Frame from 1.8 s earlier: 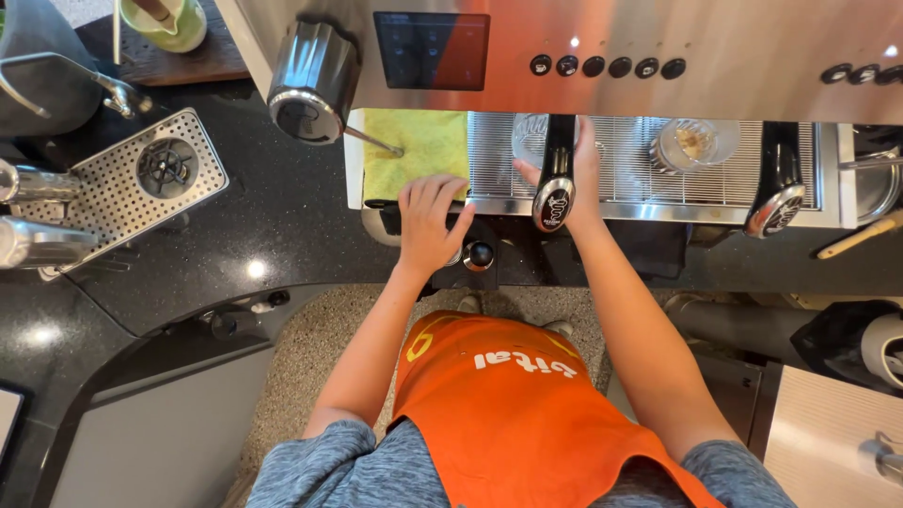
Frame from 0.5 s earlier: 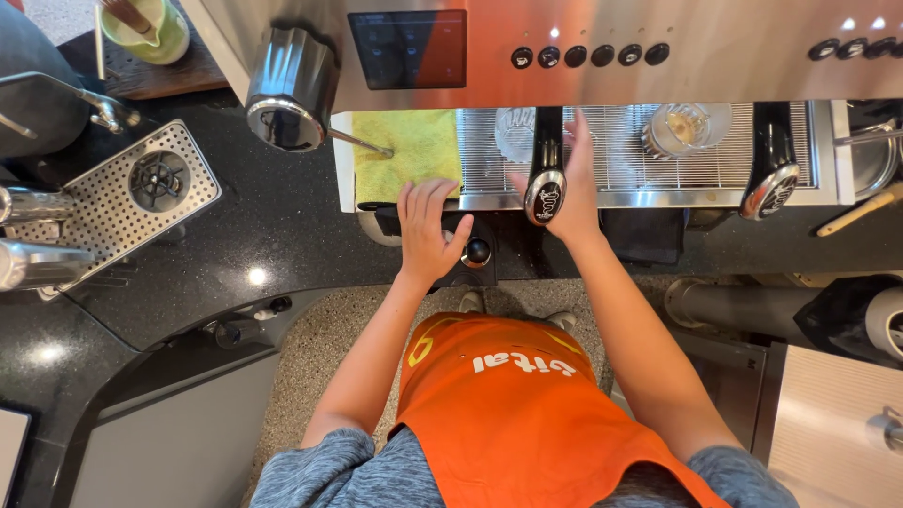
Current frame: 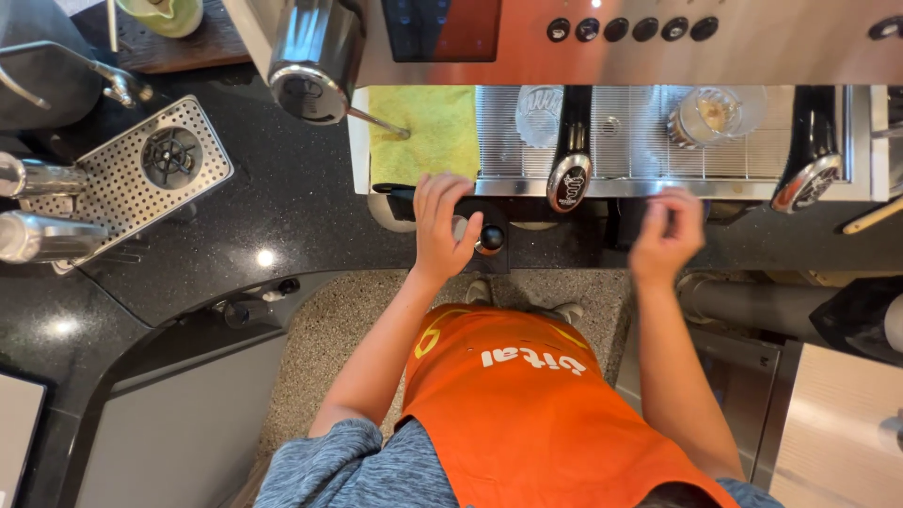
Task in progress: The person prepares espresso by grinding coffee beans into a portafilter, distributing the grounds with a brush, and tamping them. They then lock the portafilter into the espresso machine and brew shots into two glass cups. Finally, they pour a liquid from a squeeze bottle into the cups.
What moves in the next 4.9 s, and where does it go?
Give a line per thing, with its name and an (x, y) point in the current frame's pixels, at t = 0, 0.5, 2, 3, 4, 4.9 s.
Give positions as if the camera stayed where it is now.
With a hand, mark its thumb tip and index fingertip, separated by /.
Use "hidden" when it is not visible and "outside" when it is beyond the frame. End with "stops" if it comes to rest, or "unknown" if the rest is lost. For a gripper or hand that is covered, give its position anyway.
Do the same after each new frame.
clear glass espresso cup: (715, 116) (715, 116) outside outside stops
black-handled steel portafilter: (814, 124) (814, 124) hidden hidden hidden outside
left hand: (482, 212)/(469, 182) (667, 292)/(683, 259) (860, 452)/(856, 455) (898, 477)/(893, 475) (812, 230)/(819, 142) outside
right hand: (660, 200)/(656, 202) (705, 163)/(759, 132) (823, 503)/outside (780, 481)/(782, 483) (714, 190)/(692, 183) (897, 424)/(886, 420)

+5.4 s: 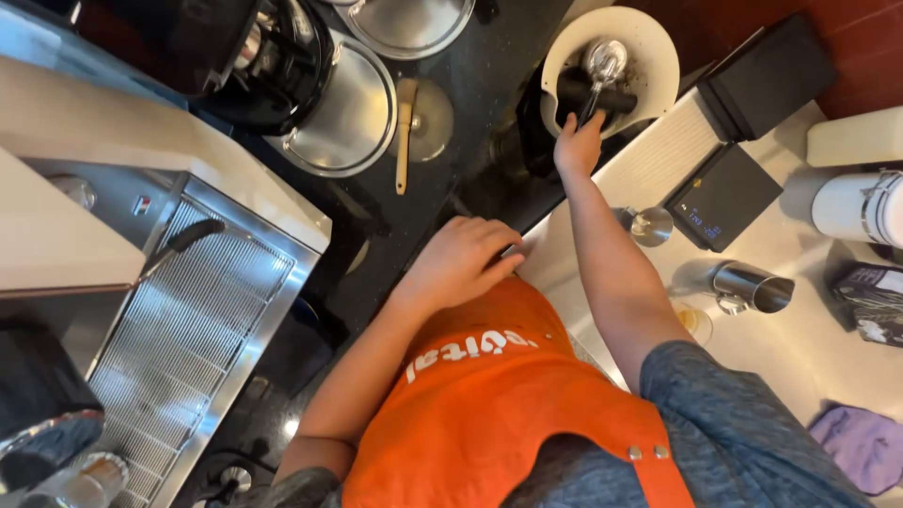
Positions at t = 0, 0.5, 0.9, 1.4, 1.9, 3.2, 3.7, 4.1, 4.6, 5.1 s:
black-handled steel portafilter: (598, 82) (603, 113) (611, 90) (623, 85) (385, 233) (93, 341) (81, 335) (81, 348) (117, 247) (144, 274)
left hand: (518, 273)/(514, 262) (491, 264)/(491, 249) (467, 281)/(469, 267) (430, 331)/(436, 310) (322, 415)/(329, 399) (230, 475)/(238, 454) (226, 475)/(234, 454) (229, 476)/(238, 451) (278, 440)/(288, 419) (337, 368)/(339, 365)
right hand: (567, 130)/(599, 125) (569, 129)/(602, 121) (575, 122)/(607, 115) (604, 76)/(593, 78) (397, 256)/(398, 267) (97, 344)/(128, 352) (103, 345)/(127, 348) (106, 353)/(126, 360) (189, 276)/(165, 251) (144, 290)/(140, 274)

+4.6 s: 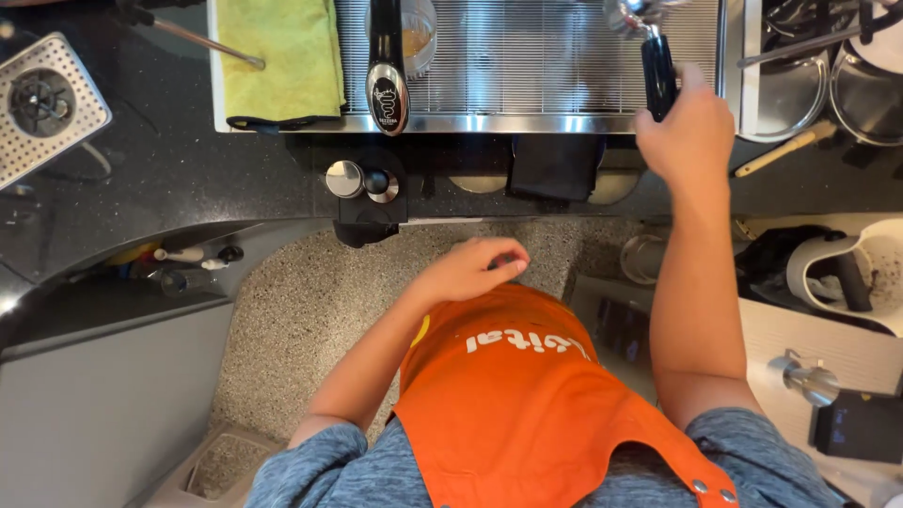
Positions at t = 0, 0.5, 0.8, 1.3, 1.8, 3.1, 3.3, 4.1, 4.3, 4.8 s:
black-handled steel portafilter: (652, 42) (619, 73) (633, 92) (589, 159) (494, 255) (696, 228) (755, 194) outside outside outside
wooden-handled coffee brush: (783, 148) (783, 148) (783, 148) (783, 148) (783, 148) (783, 148) (783, 148) outside outside outside
small black cloth: (364, 233) (364, 233) (352, 222) (338, 218) (322, 261) (371, 212) stops
left hand: (525, 266)/(526, 260) (450, 256)/(444, 255) (378, 224)/(355, 230) (354, 219)/(345, 214) (316, 241)/(319, 256) (667, 241)/(645, 273) (728, 232)/(700, 250) (876, 214)/(848, 202) (885, 241)/(868, 223) (889, 248)/(894, 229)
right hand: (639, 110)/(660, 81) (604, 81)/(607, 69) (619, 97)/(628, 80) (605, 145)/(591, 147) (481, 303)/(478, 281) (659, 254)/(649, 231) (747, 227)/(732, 215) outside outside outside

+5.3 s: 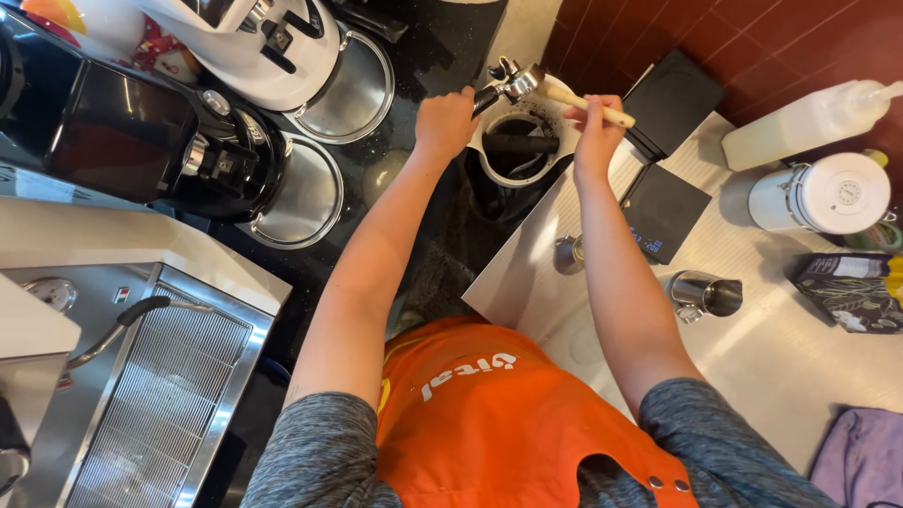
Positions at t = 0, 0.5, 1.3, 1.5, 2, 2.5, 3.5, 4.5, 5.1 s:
clear glass espresso cup: outside outside outside outside outside outside outside outside (128, 458)
black-handled steel portafilter: (505, 90) (481, 82) (460, 94) (425, 126) (303, 368) outside outside outside outside
wooden-handled coffee brush: (583, 104) (575, 105) (547, 98) (547, 95) (262, 201) (194, 244) stops
left hand: (479, 120)/(462, 105) (480, 115)/(469, 126) (460, 123)/(464, 144) (439, 165)/(443, 179) (359, 361)/(370, 353) (263, 481)/(271, 436) outside outside outside
right hand: (581, 99)/(576, 106) (569, 100)/(569, 107) (560, 97)/(565, 96) (547, 93)/(548, 88) (289, 189)/(280, 181) (308, 282)/(308, 288) outside (113, 429)/(95, 469) outside

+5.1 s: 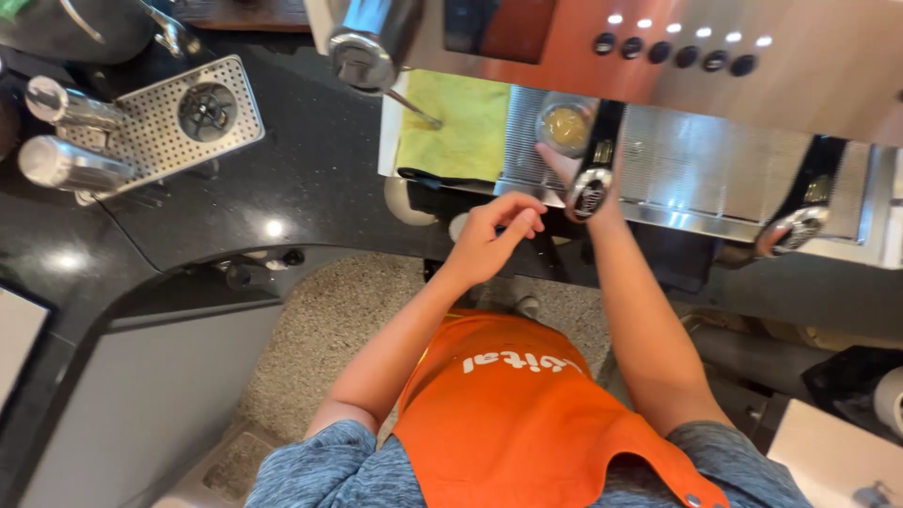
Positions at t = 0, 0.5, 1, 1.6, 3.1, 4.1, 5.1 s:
clear glass espresso cup: (566, 126) (647, 299) outside outside outside outside outside
left hand: (531, 214)/(540, 210) (542, 325)/(550, 327) (589, 504)/(589, 506) outside outside outside outside
right hand: (540, 151)/(588, 107) (602, 311)/(681, 285) outside outside outside outside outside

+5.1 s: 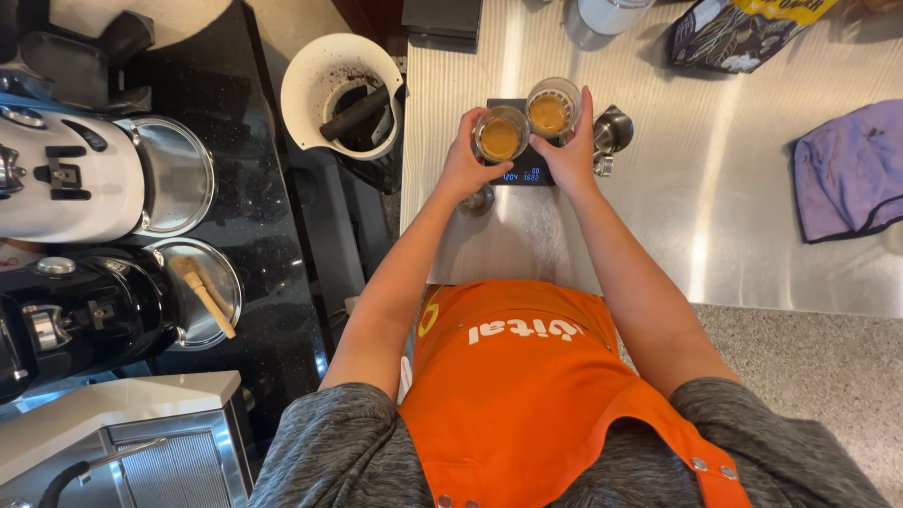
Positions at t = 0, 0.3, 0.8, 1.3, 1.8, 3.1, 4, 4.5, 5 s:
clear glass espresso cup: (499, 135) (539, 151) stops
clear glass espresso cup: (552, 109) (593, 123) stops
translucent squeeze bottle of pale liquid: outside outside outside outside outside (765, 71) (770, 63) (757, 65) (725, 53)
left hand: (510, 167)/(486, 109) (484, 147)/(453, 96) (471, 103)/(451, 70) (516, 1)/outside outside (633, 34)/(599, 83) (585, 34)/(566, 73) (609, 49)/(595, 79) (586, 57)/(572, 91)
right hand: (534, 138)/(585, 90) (558, 163)/(558, 179) (539, 203)/(538, 239) (591, 64)/(569, 63) (603, 67)/(574, 72) (806, 95)/(769, 48) (842, 80)/(790, 34) (822, 79)/(771, 38) (756, 65)/(751, 32)

